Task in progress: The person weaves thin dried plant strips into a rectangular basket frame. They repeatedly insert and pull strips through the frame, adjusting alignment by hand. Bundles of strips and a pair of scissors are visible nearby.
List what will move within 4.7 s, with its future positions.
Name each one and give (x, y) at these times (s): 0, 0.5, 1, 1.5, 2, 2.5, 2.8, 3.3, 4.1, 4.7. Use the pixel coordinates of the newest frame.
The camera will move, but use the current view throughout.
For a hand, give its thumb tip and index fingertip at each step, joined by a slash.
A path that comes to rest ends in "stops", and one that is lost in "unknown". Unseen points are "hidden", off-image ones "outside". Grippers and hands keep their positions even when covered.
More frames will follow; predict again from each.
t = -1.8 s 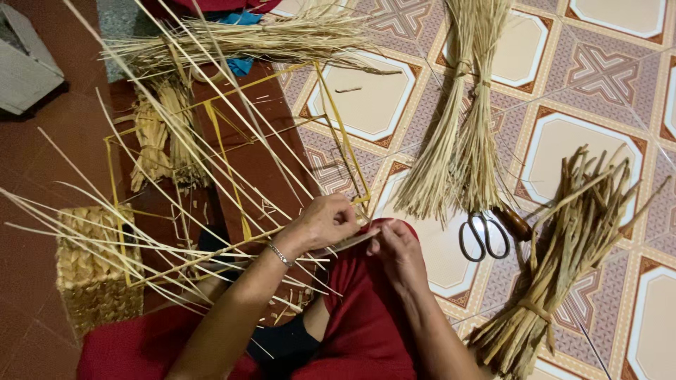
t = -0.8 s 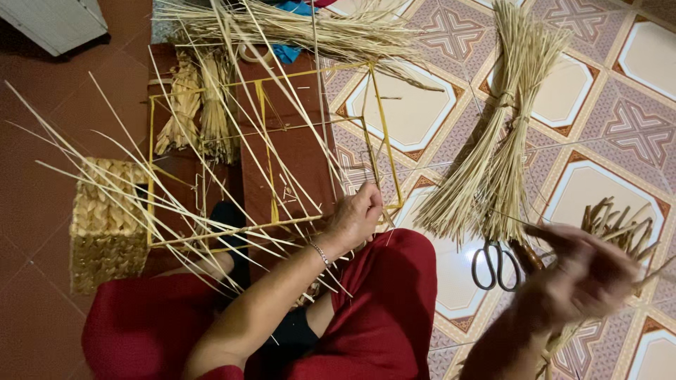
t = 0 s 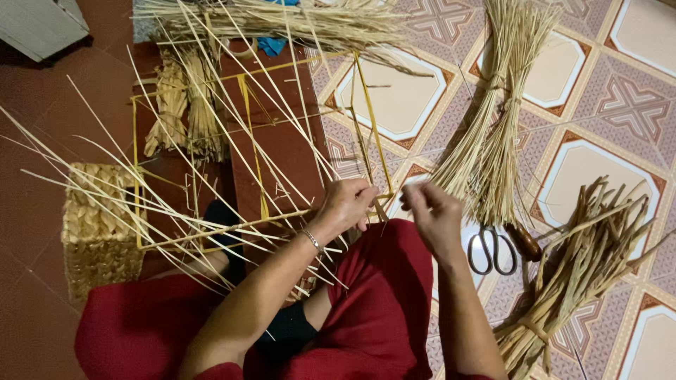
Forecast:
rectangular yellow basket frame with attached strips: (257, 148) (255, 152) (253, 154) (244, 147) (241, 140) (241, 141) (237, 144) (239, 131) (243, 136) (249, 135)
thin dried plant strip: (393, 196) (371, 217) (373, 214) (374, 121) (358, 110) (363, 100) (356, 100) hidden hidden hidden
wide flat dried plant strip: hidden hidden hidden hidden hidden (348, 238) (344, 236) (463, 241) (418, 264) (378, 243)
left hand: (375, 191)/(372, 203) (374, 199)/(372, 210) (370, 202)/(368, 208) (366, 185)/(359, 201) (359, 172)/(355, 183) (360, 170)/(357, 177) (360, 167)/(358, 174) stops
right hand: (407, 187)/(404, 188) (375, 217)/(380, 212) (381, 231)/(388, 227) (399, 222)/(403, 219) (342, 250)/(335, 240) (343, 258)/(340, 252) (353, 259)/(351, 252) (499, 247)/(513, 232) (416, 270)/(422, 258) (382, 237)/(378, 241)

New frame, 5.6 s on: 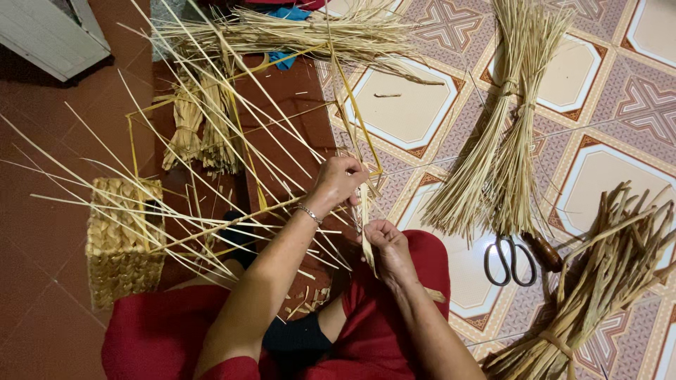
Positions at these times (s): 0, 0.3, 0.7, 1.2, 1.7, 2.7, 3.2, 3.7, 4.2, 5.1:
wide flat dried plant strip: (368, 243) (364, 240) (375, 236) (422, 149) (431, 104) (364, 218) (387, 196) (386, 192) (408, 170) (337, 145)
left hand: (366, 174)/(363, 179) (368, 174)/(364, 169) (366, 172)/(365, 172) (366, 184)/(371, 177) (376, 181)/(371, 178) (367, 183)/(370, 175) (375, 179)/(369, 168) (374, 186)/(372, 171) (373, 169)/(372, 170) (367, 178)/(374, 175)
right hand: (368, 228)/(367, 229) (366, 229)/(363, 230) (375, 238)/(370, 239) (403, 142)/(398, 145) (379, 114)/(380, 114) (393, 151)/(392, 152) (390, 203)/(390, 203) (385, 204)/(385, 200) (409, 172)/(418, 173) (396, 158)/(401, 157)

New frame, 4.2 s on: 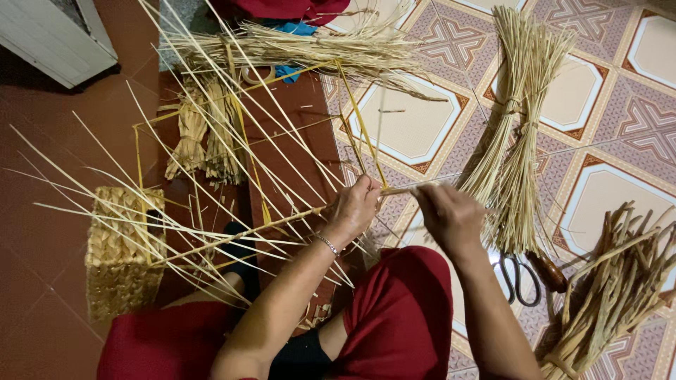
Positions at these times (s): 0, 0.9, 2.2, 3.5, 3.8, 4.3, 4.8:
wide flat dried plant strip: (412, 190) (341, 163) (395, 167) (382, 173) (380, 171) (399, 178) (387, 222)
right hand: (413, 192)/(423, 193) (400, 178)/(405, 177) (378, 163)/(387, 161) (378, 175)/(385, 179) (385, 172)/(393, 181) (412, 173)/(411, 177) (397, 235)/(392, 249)

